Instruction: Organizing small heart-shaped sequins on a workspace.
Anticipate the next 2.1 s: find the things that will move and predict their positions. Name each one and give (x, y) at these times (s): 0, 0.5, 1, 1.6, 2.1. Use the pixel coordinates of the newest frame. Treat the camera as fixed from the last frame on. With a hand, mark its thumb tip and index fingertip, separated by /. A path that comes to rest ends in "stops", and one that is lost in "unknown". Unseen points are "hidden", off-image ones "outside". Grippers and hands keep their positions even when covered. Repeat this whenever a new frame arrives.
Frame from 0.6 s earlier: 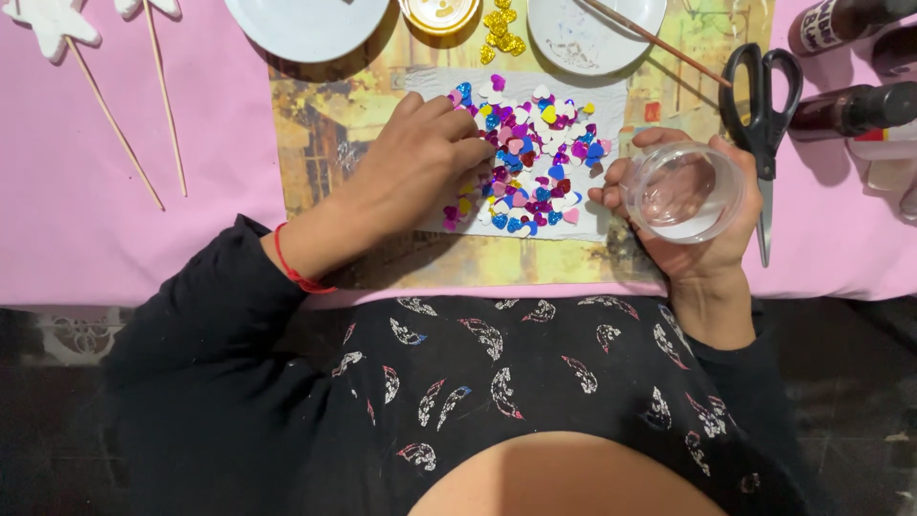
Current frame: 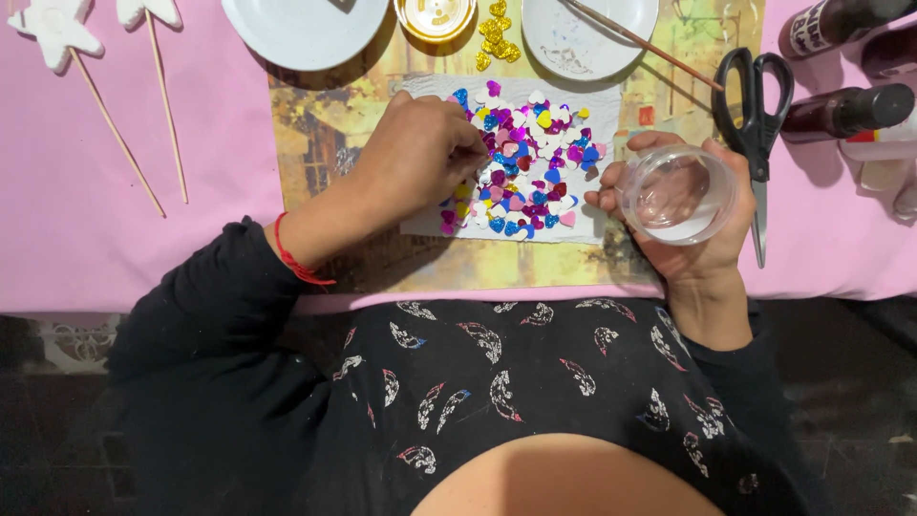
left hand: (473, 163)/(475, 158) (492, 147)/(493, 131) (492, 144)/(497, 127) (492, 153)/(501, 139) (499, 149)/(479, 146)

